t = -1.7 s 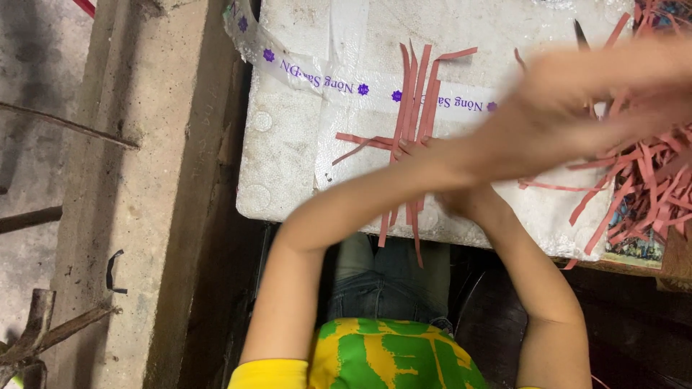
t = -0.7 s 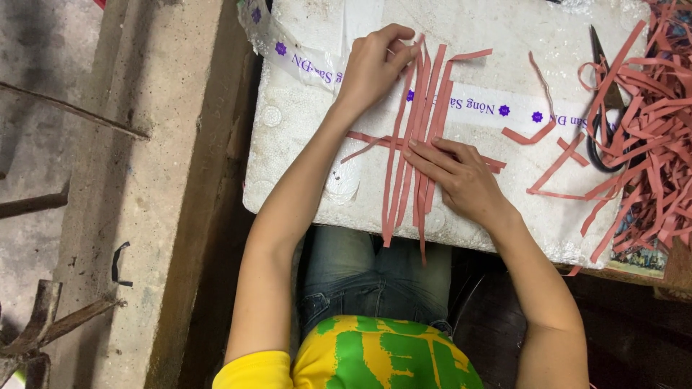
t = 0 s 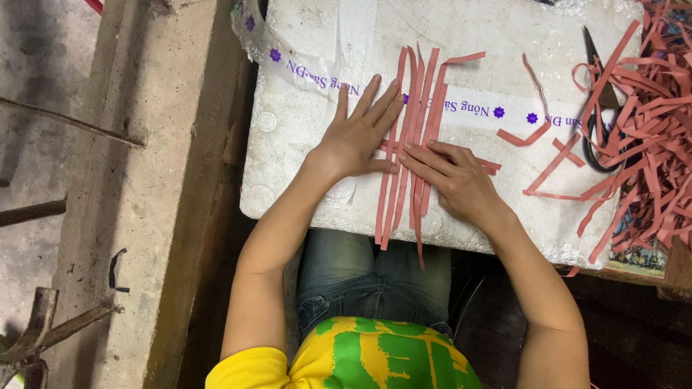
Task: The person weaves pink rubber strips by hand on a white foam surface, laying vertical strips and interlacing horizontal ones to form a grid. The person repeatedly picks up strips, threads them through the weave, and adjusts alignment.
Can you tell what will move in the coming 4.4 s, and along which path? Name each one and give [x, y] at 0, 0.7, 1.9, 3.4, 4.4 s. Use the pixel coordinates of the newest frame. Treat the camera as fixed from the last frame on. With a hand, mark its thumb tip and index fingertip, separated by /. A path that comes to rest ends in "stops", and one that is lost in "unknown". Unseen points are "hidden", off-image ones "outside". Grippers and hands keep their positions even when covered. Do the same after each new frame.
left hand: [398, 174]/[402, 101] [396, 175]/[402, 101] [396, 179]/[406, 95] [428, 183]/[440, 127] [425, 196]/[443, 122]

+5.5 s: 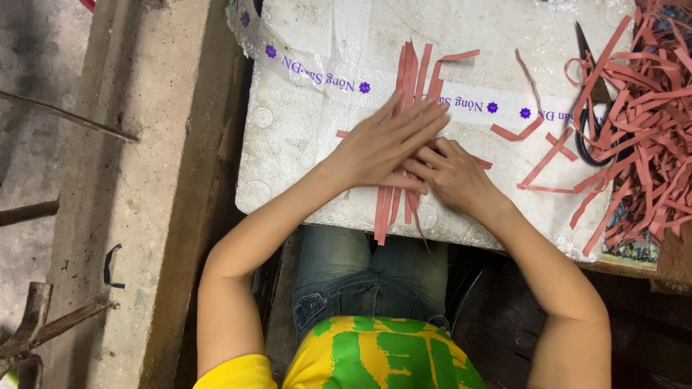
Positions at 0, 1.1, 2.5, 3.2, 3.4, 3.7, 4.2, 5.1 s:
left hand: [429, 194]/[447, 124] [412, 213]/[422, 195] [419, 203]/[428, 188] [414, 191]/[416, 166] [415, 193]/[419, 166] stops
right hand: [421, 170]/[408, 166] [424, 166]/[397, 156] [424, 143]/[394, 127] [428, 144]/[395, 128] [430, 144]/[395, 129] [432, 144]/[396, 127] [416, 226]/[427, 216] [424, 220]/[427, 218]

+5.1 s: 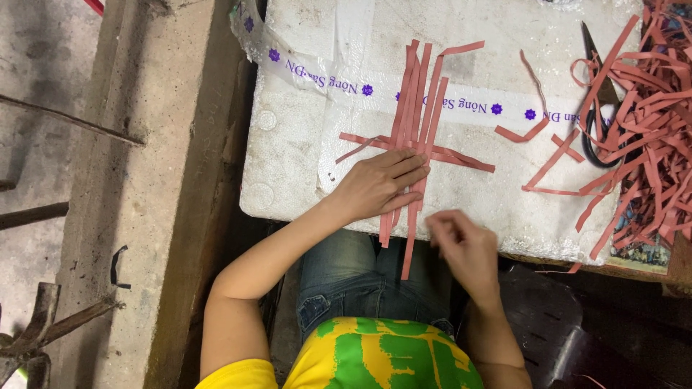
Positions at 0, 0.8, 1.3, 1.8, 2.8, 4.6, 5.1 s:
right hand: [429, 223]/[431, 222] [417, 210]/[421, 192] [419, 209]/[425, 197] [423, 208]/[426, 201] [426, 211]/[425, 204] unknown

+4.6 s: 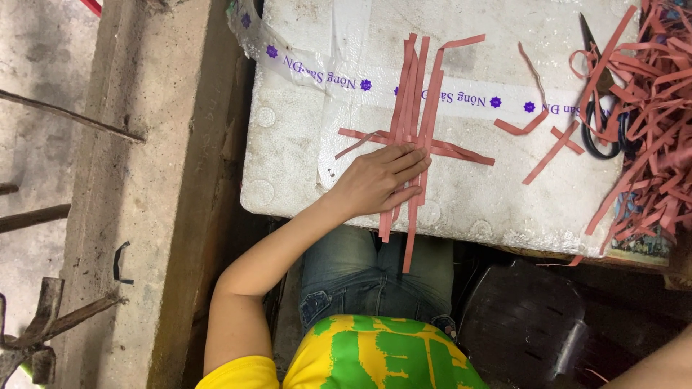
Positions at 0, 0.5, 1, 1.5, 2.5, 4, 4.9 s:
pink rubber strip: hidden hidden [591, 107] [517, 125] [470, 112] [480, 70] [450, 107]

